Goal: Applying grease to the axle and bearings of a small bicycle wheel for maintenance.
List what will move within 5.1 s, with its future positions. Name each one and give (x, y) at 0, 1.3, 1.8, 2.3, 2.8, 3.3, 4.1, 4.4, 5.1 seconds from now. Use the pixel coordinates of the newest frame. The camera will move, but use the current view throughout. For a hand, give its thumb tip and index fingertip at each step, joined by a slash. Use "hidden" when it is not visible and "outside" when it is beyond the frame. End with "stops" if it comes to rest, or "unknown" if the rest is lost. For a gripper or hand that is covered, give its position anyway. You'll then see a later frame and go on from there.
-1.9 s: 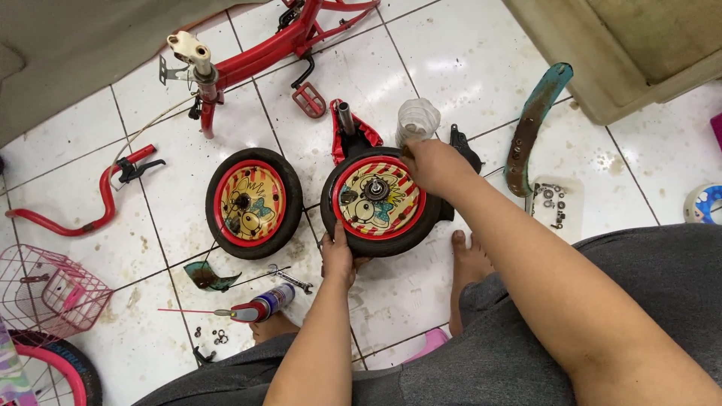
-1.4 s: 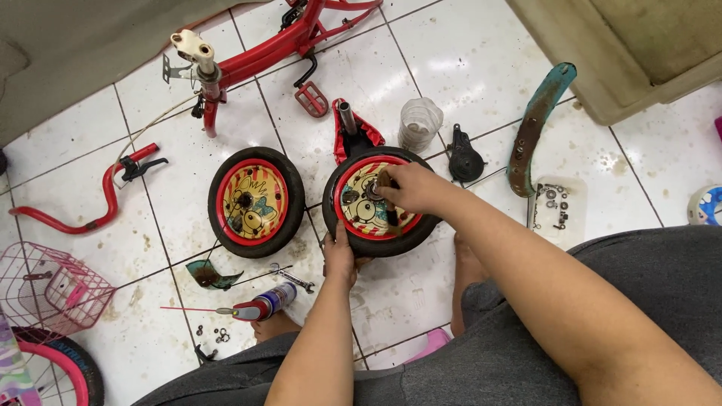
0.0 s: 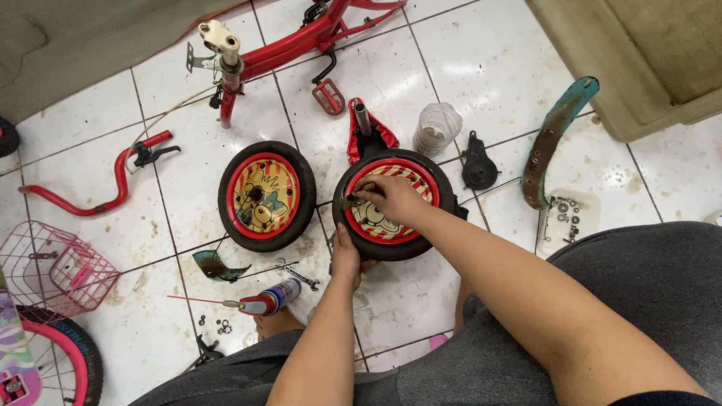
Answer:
small paintbrush with wooden handle: (360, 197) (379, 201) (370, 203) (370, 203) (373, 208) (399, 200) (415, 189) (409, 199) (441, 119)
right hand: (365, 194)/(357, 188) (377, 197)/(375, 196) (373, 198)/(369, 195) (370, 201)/(367, 196) (370, 206)/(365, 202) (390, 195)/(394, 192) (406, 184)/(409, 179) (401, 186)/(402, 182) (443, 117)/(446, 109)

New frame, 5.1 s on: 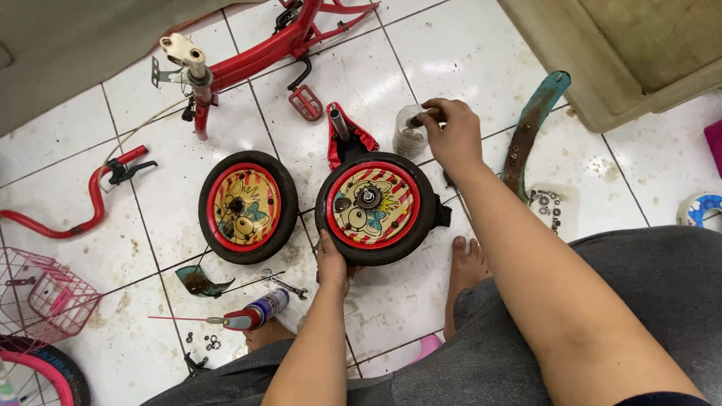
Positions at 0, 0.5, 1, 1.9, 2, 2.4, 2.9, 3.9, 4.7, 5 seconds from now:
small paintbrush with wooden handle: (422, 118) (416, 127) (417, 110) (428, 111) (428, 121) (429, 113) (427, 110) (398, 197) (394, 203) (390, 205)
right hand: (423, 116)/(427, 108) (423, 126)/(420, 118) (431, 95)/(434, 92) (447, 95)/(448, 92) (444, 100)/(444, 97) (443, 95)/(443, 92) (447, 92)/(447, 88) (392, 172)/(396, 178) (387, 187)/(391, 188) (383, 194)/(385, 194)

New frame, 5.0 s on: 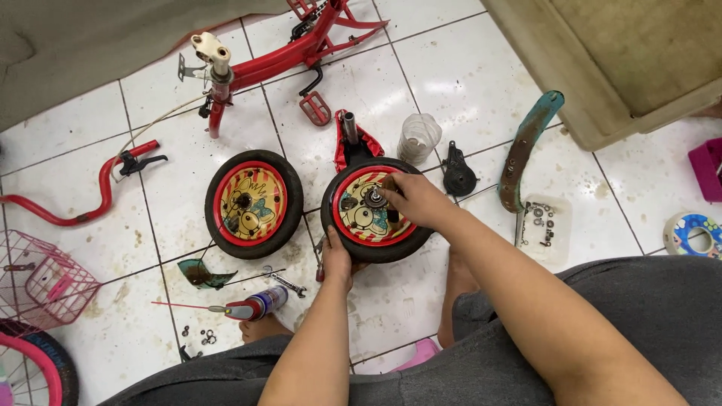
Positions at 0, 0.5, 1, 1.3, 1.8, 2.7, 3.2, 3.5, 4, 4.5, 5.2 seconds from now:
small paintbrush with wooden handle: (391, 205) (397, 215) (373, 217) (372, 205) (362, 213) (357, 204) (361, 200) (362, 189) (384, 171) (367, 173) (370, 177)
left hand: (335, 220)/(345, 231) (340, 221)/(335, 231) (366, 233)/(342, 233) stops
right hand: (385, 194)/(387, 195) (398, 221)/(396, 217) (374, 220)/(374, 217) (373, 206)/(377, 206) (362, 214)/(367, 213) (358, 201)/(364, 199) (361, 200)/(368, 199) (363, 187)/(367, 185) (380, 169)/(385, 167) (365, 171)/(370, 169) (371, 174)/(372, 168)

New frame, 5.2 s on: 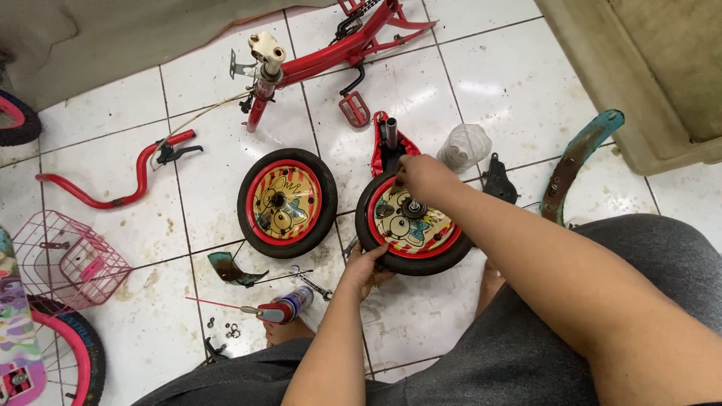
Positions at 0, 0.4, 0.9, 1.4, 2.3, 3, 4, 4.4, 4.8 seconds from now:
small paintbrush with wooden handle: (398, 184) (413, 177) (434, 188) (434, 181) (430, 181) (423, 216) (438, 215) (444, 214) (434, 221)
right hand: (400, 181)/(401, 175) (418, 177)/(418, 171) (438, 175)/(438, 170) (432, 175)/(437, 174) (428, 179)/(433, 177) (417, 204)/(425, 201) (419, 204)/(426, 203) (435, 190)/(447, 192) (426, 198)/(439, 203)

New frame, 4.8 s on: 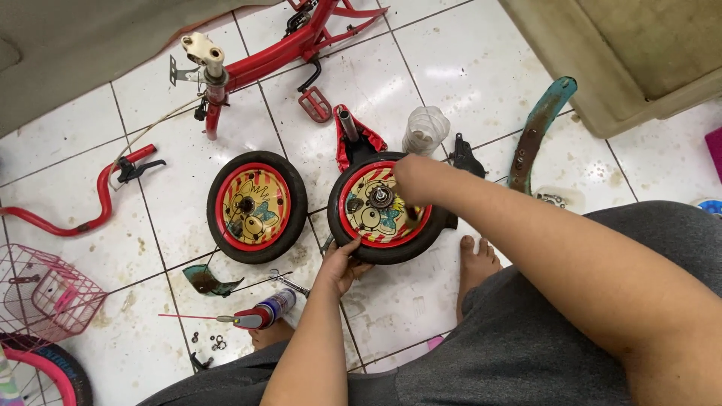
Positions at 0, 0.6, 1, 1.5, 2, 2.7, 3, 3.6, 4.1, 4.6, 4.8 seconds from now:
small paintbrush with wooden handle: (411, 211) (397, 214) (390, 177) (374, 180) (369, 201) (380, 188) (396, 169) (398, 173) (391, 176) (359, 203) (363, 210)
right hand: (401, 189)/(414, 192) (383, 195)/(391, 200) (391, 184)/(397, 186) (376, 186)/(378, 186) (364, 198)/(364, 192) (370, 175)/(376, 174) (386, 156)/(391, 152) (391, 155)/(395, 155) (384, 160)/(386, 160) (359, 207)/(357, 204) (362, 211)/(363, 209)

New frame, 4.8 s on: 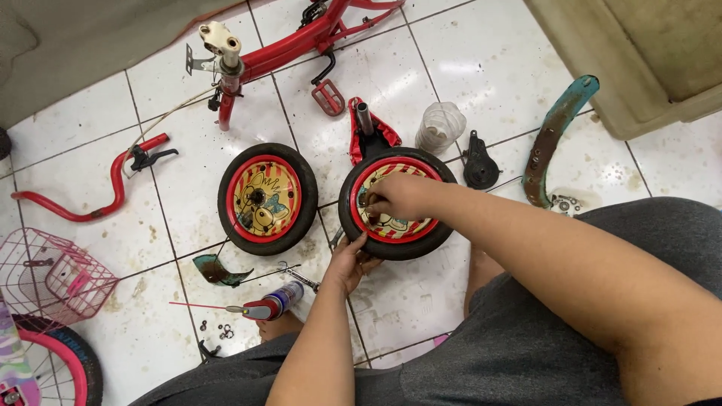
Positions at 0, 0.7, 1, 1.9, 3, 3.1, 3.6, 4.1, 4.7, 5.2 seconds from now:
small paintbrush with wooden handle: (372, 208) (366, 196) (365, 202) (352, 193) (364, 168) (358, 178) (377, 166) (418, 181) (419, 200) (406, 209)
left hand: (367, 230)/(358, 229) (351, 226)/(360, 227) (348, 227)/(363, 229) (349, 227)/(361, 229) (364, 229)/(359, 225) stops
right hand: (371, 208)/(372, 206) (364, 198)/(357, 196) (360, 201)/(359, 204) (352, 183)/(349, 182) (363, 168)/(358, 164) (357, 177)/(351, 174) (377, 162)/(375, 157) (413, 167)/(415, 164) (406, 195)/(411, 195) (392, 206)/(397, 204)

